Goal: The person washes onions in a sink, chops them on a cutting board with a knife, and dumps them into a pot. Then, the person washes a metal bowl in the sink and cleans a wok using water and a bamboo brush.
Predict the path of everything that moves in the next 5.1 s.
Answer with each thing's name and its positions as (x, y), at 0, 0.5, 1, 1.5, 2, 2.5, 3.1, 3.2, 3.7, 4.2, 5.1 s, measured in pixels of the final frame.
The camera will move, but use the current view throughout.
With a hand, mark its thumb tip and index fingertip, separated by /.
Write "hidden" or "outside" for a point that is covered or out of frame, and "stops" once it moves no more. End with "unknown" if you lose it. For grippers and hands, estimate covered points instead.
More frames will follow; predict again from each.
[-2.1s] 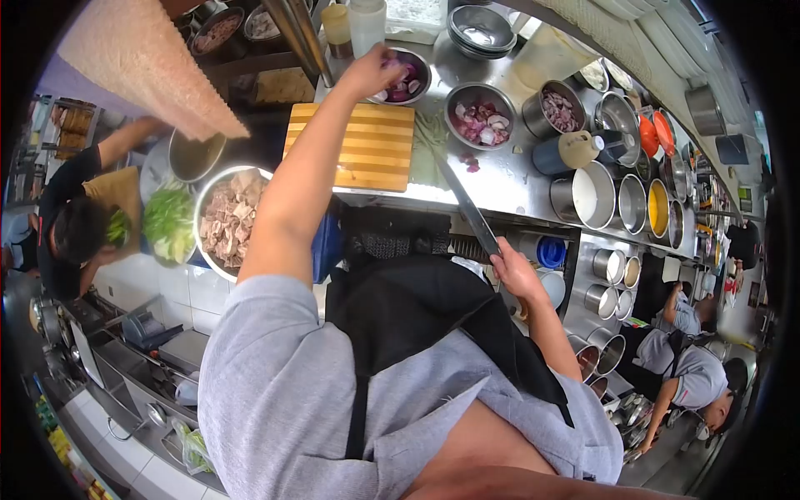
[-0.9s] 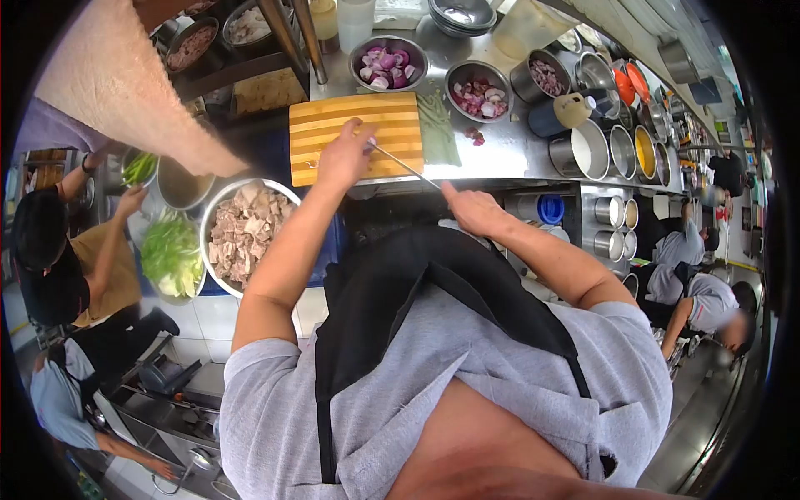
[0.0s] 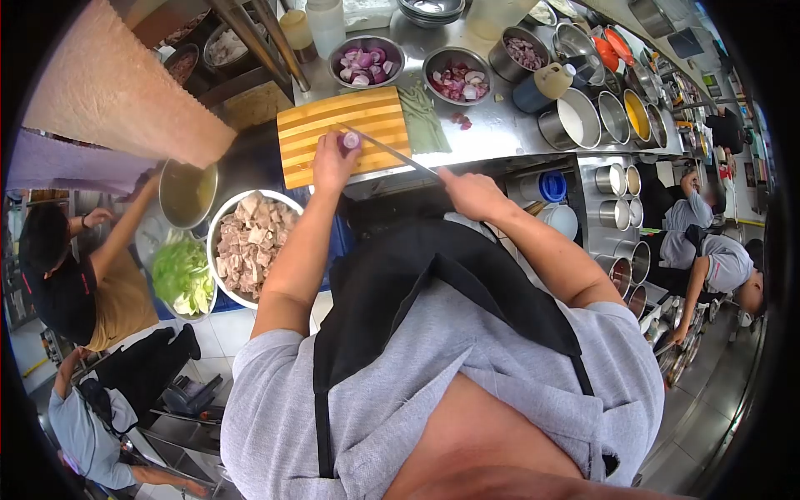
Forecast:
large kitchen knife: (400, 156) (393, 164) (453, 173) (511, 183) (509, 173) (449, 159) (388, 154) (391, 156) (412, 156) (394, 150) (393, 159)
left hand: (357, 151)/(343, 137) (355, 152)/(345, 132) (354, 141)/(359, 128) (390, 48)/(378, 42) (387, 60)/(375, 51) (357, 146)/(342, 129) (350, 149)/(341, 141) (349, 147)/(340, 138) (353, 146)/(355, 134) (357, 146)/(341, 136) (356, 151)/(359, 129)
right hand: (459, 192)/(447, 175) (451, 201)/(441, 185) (506, 212)/(503, 199) (540, 234)/(542, 225) (539, 219)/(542, 212) (491, 197)/(490, 186) (456, 185)/(441, 169) (456, 187)/(443, 171) (478, 183)/(464, 167) (448, 182)/(438, 168) (451, 192)/(439, 175)

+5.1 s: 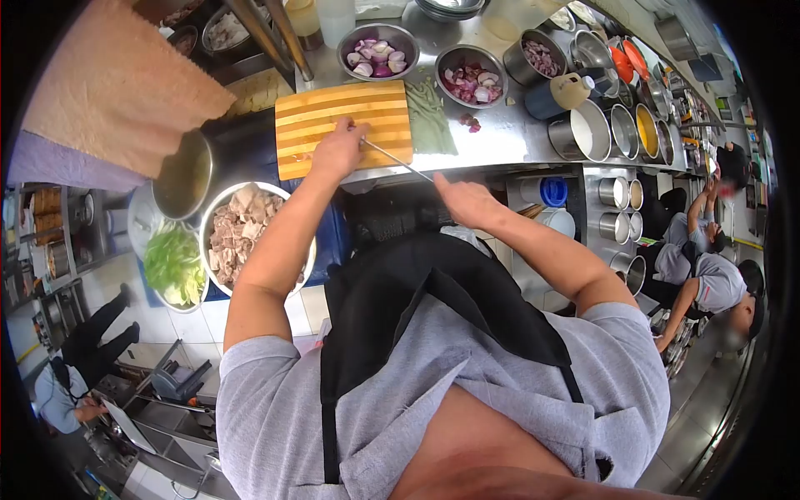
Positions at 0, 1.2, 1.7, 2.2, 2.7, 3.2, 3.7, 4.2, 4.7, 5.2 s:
large kitchen knife: (398, 161) (502, 193) (497, 183) (468, 167) (389, 150) (395, 156) (416, 160) (389, 144) (388, 146) (394, 150)
left hand: (359, 150)/(364, 127) (380, 71)/(376, 52) (380, 66)/(369, 52) (353, 130)/(335, 116) (350, 146)/(338, 132) (348, 142)/(345, 124) (348, 147)/(356, 120) (352, 146)/(337, 127) (348, 144)/(335, 129) (351, 140)/(346, 122)
right hand: (456, 201)/(445, 182) (532, 244)/(536, 235) (528, 232)/(530, 221) (502, 214)/(502, 205) (456, 190)/(442, 170) (455, 193)/(442, 175) (488, 198)/(475, 180) (449, 188)/(436, 167) (456, 187)/(439, 165) (454, 182)/(440, 166)

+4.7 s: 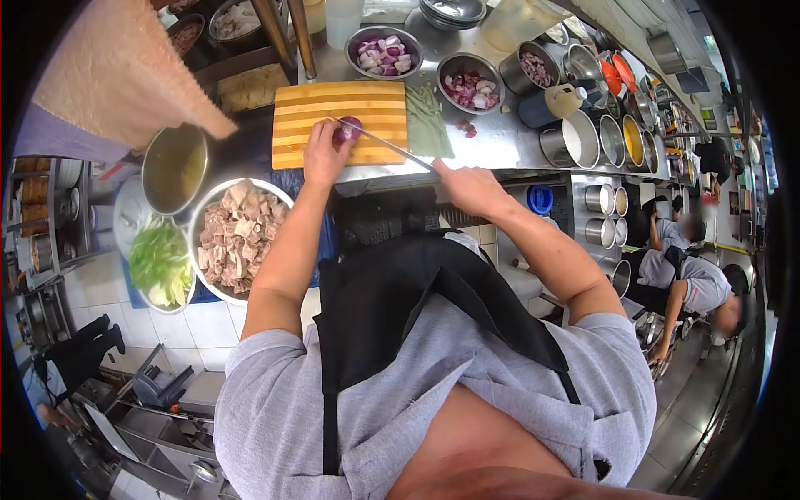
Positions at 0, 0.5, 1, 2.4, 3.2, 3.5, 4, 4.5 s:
large kitchen knife: (390, 146) (394, 150) (412, 158) (360, 116) (386, 92) (386, 92) hidden hidden
steel bowl for red onions: (384, 54) (384, 54) (384, 54) (310, 271) (274, 451) (236, 450) (170, 444) (118, 393)
left hand: (351, 142)/(339, 125) (356, 137)/(353, 119) (360, 139)/(361, 125) (303, 306)/(296, 296) (294, 458)/(286, 455) (257, 456)/(250, 454) (187, 452)/(183, 448) (135, 426)/(131, 419)
right hand: (458, 187)/(442, 165) (455, 182)/(441, 167) (475, 188)/(462, 171) (434, 140)/(411, 116) (304, 163)/(286, 142) (210, 349)/(199, 347) (166, 418)/(169, 416) (116, 386)/(117, 387)

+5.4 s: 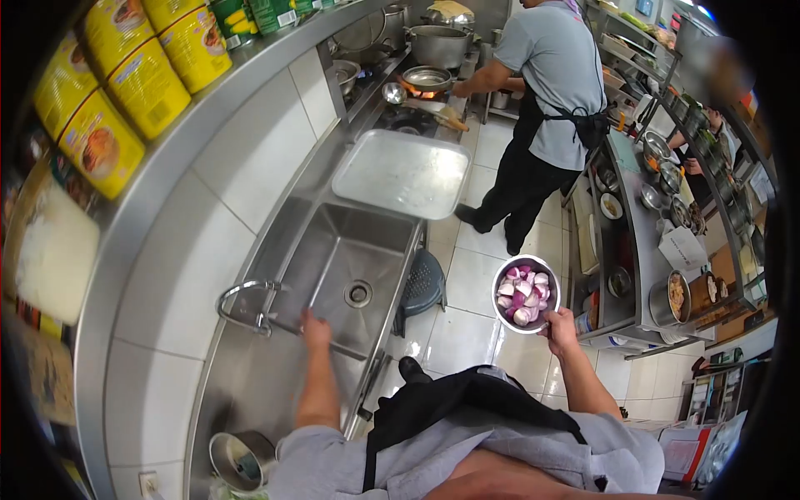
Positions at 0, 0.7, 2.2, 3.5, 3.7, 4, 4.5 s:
steel bowl for red onions: (525, 294) (387, 281) (355, 276) (370, 255) (371, 264) (384, 263) (428, 267)
left hand: (316, 320)/(306, 311) (314, 276)/(317, 282) (316, 284)/(342, 278) (253, 281)/(257, 281) (332, 281)/(341, 281) (355, 270)/(358, 265) (406, 285)/(410, 280)
right hand: (544, 317)/(540, 312) (412, 270)/(408, 274) (378, 239)/(362, 263) (390, 240)/(382, 250) (390, 247)/(381, 258) (418, 249)/(406, 255) (537, 424)/(535, 423)

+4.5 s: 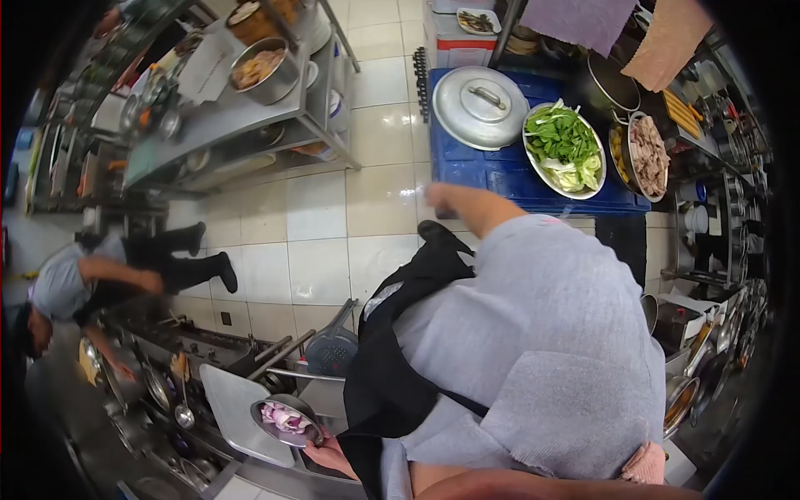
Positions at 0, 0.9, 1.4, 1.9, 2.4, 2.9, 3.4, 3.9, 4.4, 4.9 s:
steel bowl for red onions: (286, 420) (275, 292) (200, 304) (151, 325) (158, 374) (139, 382) (106, 384) (113, 386) (104, 384) (107, 385)
large aluminium pot lid: (480, 107) (453, 129) (273, 190) (185, 223) (138, 283) (110, 318) (104, 310) (101, 307) (101, 304) (96, 311)
left hand: (308, 438)/(304, 430) (276, 319)/(273, 317) (211, 327)/(209, 326) (163, 341)/(163, 342) (166, 389)/(168, 388) (146, 394)/(148, 393) (111, 393)/(112, 391) (112, 393)/(115, 396) (104, 382)/(105, 383) (109, 395)/(112, 396)
right hand: (429, 203)/(429, 202) (455, 119)/(458, 114) (278, 180)/(279, 177) (180, 212)/(182, 210) (130, 271)/(132, 265) (101, 310)/(102, 306) (96, 302)/(97, 299) (94, 301)/(94, 298) (92, 297)/(93, 295) (89, 306)/(89, 302)

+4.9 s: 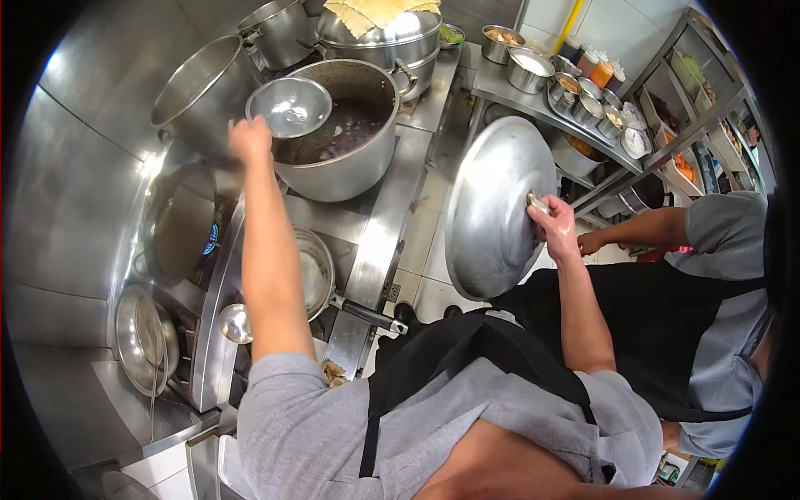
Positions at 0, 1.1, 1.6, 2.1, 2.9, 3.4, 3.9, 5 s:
steel bowl for red onions: (289, 107) (274, 435) (260, 400) (262, 421) (311, 486) (272, 492) (278, 492) (348, 445)
large aluminium pot lid: (501, 207) (322, 117) (321, 111) (318, 104) stops
left hand: (259, 120)/(258, 128) (259, 455)/(256, 451) (239, 412)/(239, 415) (252, 446)/(256, 451) outside outside/(266, 498) outside (327, 465)/(328, 469)
right hand: (530, 207)/(538, 216) (301, 89)/(307, 83) (301, 83)/(305, 78) (359, 94)/(351, 81) (411, 265)/(404, 232) (427, 421)/(411, 388) outside unknown

